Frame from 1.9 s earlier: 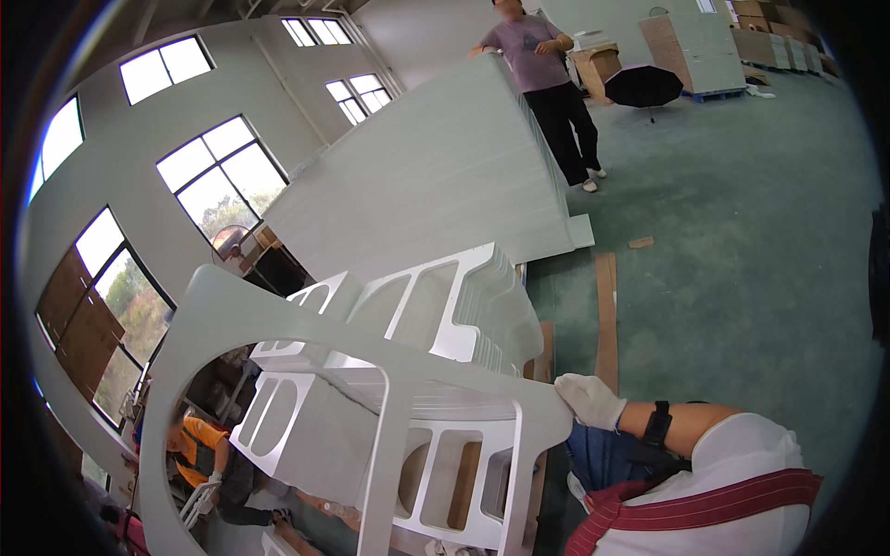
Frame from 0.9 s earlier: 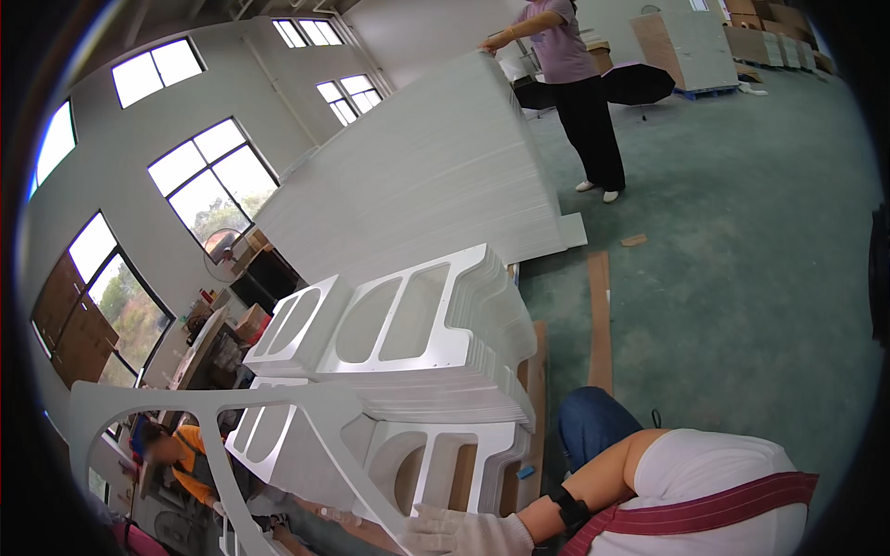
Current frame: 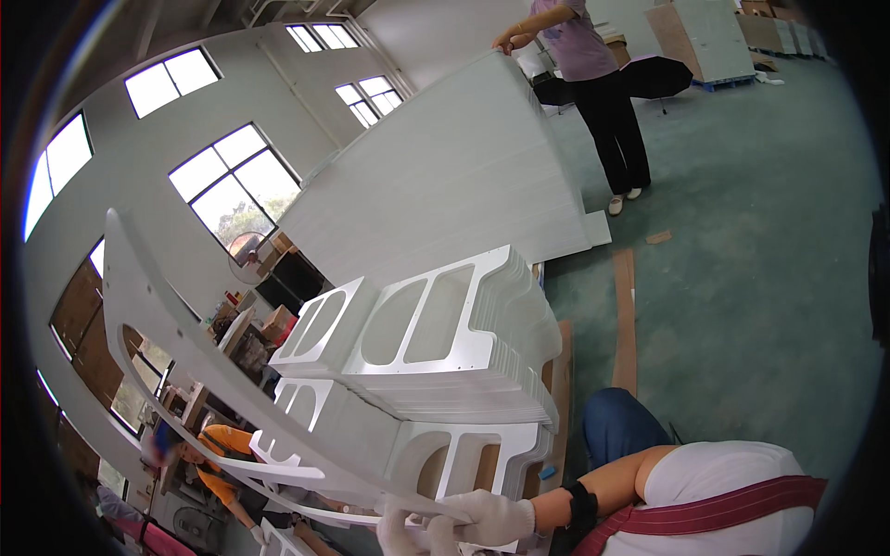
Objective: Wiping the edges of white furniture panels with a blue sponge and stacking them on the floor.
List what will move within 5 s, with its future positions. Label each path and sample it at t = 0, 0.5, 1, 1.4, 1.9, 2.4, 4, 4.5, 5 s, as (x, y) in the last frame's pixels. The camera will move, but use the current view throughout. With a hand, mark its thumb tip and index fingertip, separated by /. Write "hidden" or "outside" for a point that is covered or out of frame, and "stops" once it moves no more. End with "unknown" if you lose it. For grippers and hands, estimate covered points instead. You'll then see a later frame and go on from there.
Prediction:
white cut-out panel: (257, 438) (289, 431) outside outside outside hidden hidden hidden hidden
left hand: (429, 522)/(395, 507) outside outside outside outside outside outside outside outside
right hand: (445, 532)/(421, 517) (476, 492)/(440, 475) outside outside outside (403, 235)/(405, 227) (575, 393)/(567, 401) stops

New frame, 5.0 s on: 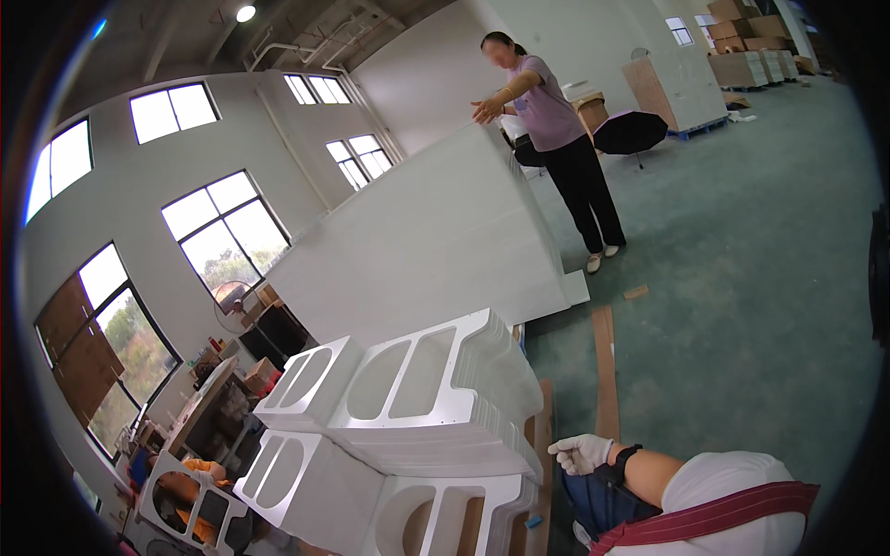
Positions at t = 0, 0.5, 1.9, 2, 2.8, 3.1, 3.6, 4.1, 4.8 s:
white cut-out panel: (434, 517) (434, 517) (434, 517) (434, 517) (434, 517) (434, 517) (446, 538) (435, 535) (447, 543)
right hand: (560, 445)/(554, 451) (559, 444)/(554, 452) (495, 524)/(494, 507) (532, 494)/(546, 483) outside (493, 527)/(483, 513) outside/(438, 555) outside (455, 502)/(445, 486)

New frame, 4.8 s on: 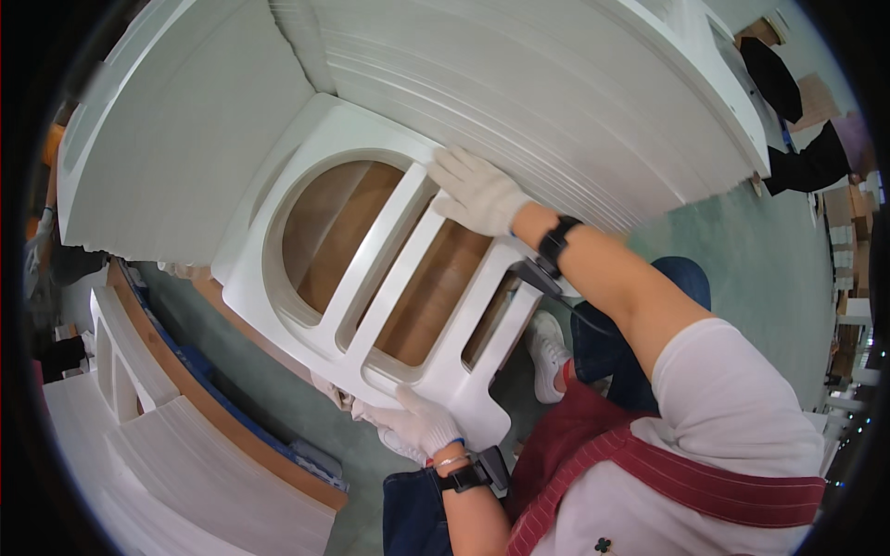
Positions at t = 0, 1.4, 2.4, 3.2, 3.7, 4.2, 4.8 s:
white cut-out panel: (389, 285) (699, 380) (748, 385) (742, 387) (744, 358) (756, 352) (766, 360)
left hand: (400, 391)/(363, 403) outside (739, 505)/(732, 503) (730, 483)/(723, 477) (735, 458)/(730, 462) (762, 437)/(756, 441) (790, 441)/(781, 444)
right hand: (439, 205)/(434, 165) (705, 452)/(710, 438) unknown

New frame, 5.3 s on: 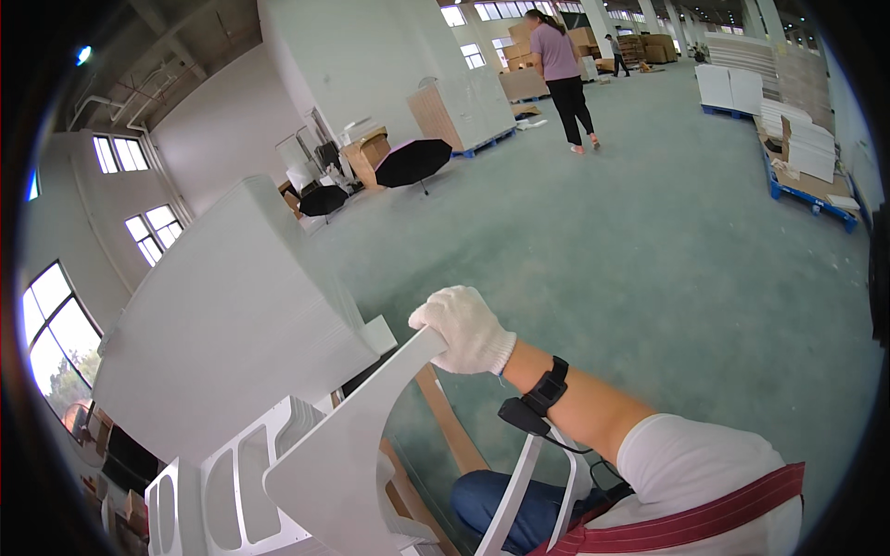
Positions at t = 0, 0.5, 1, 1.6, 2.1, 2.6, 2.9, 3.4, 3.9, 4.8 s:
white cut-out panel: (501, 507) (503, 510) (502, 510) (502, 509) (456, 541) (465, 524) (482, 503) (483, 503) (485, 493) (489, 495)
right hand: (425, 340)/(427, 332) (422, 344)/(423, 333) (419, 349)/(421, 339) (419, 347)/(421, 336) (338, 430)/(318, 416) (371, 374)/(352, 365) (422, 331)/(402, 308) (430, 335)/(407, 311) (474, 371)/(471, 346) (488, 379)/(489, 378)

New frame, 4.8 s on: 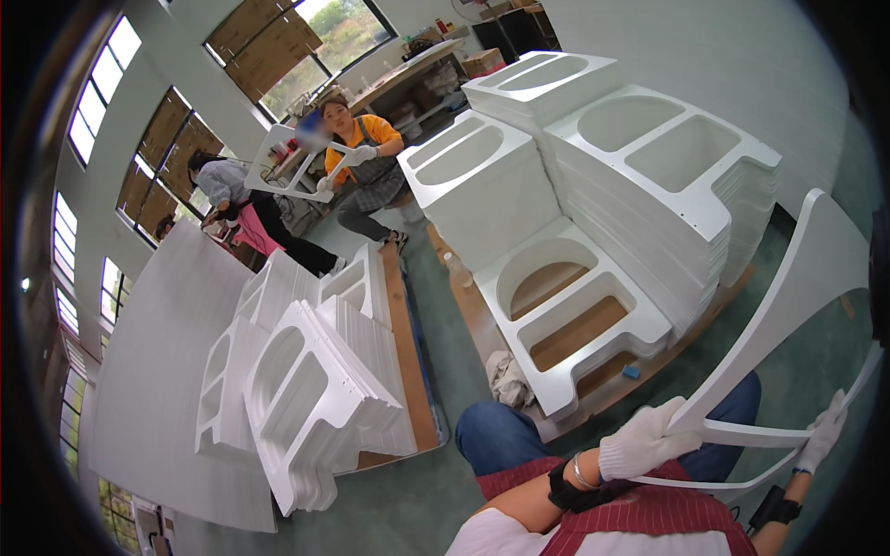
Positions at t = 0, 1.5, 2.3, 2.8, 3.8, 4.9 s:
white cut-out panel: (758, 421) (670, 323) (624, 214) (685, 77) (654, 16) (296, 362)
left hand: (694, 443)/(692, 423) (479, 367)/(513, 354) (490, 327)/(531, 332) (653, 316)/(659, 317) (687, 362)/(701, 350) (367, 436)/(374, 433)
right hand: (840, 394)/(836, 393) (784, 385)/(777, 376) (756, 341)/(737, 347) (834, 319)/(813, 359) (816, 246)/(789, 274) (319, 429)/(327, 392)

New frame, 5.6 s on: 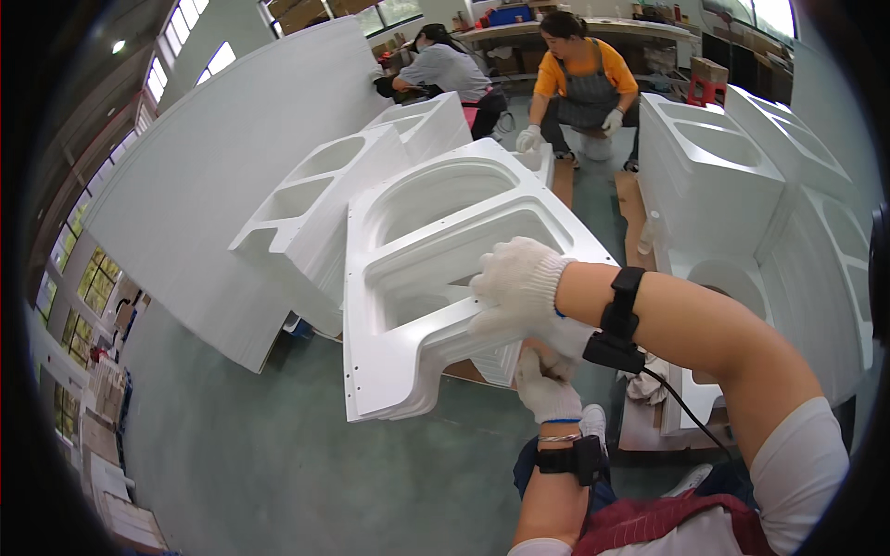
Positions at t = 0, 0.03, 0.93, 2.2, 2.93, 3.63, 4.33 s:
white cut-out panel: (445, 231) (447, 230) (417, 223) (417, 223) (428, 247) (478, 284) (457, 301)
stack of white cut-out panels: (445, 250) (445, 250) (445, 250) (445, 250) (443, 256) (479, 296) (458, 319)
left hand: (526, 351)/(537, 353) (527, 350)/(538, 352) (529, 353)/(540, 356) (483, 490)/(473, 483) (377, 331)/(338, 331) (388, 342)/(368, 341) (377, 339)/(374, 340)
right hand: (488, 326)/(495, 287) (491, 325)/(494, 285) (727, 402)/(729, 393) (790, 341)/(775, 320) (642, 274)/(629, 280) (571, 274)/(604, 272) (563, 297)/(603, 291)

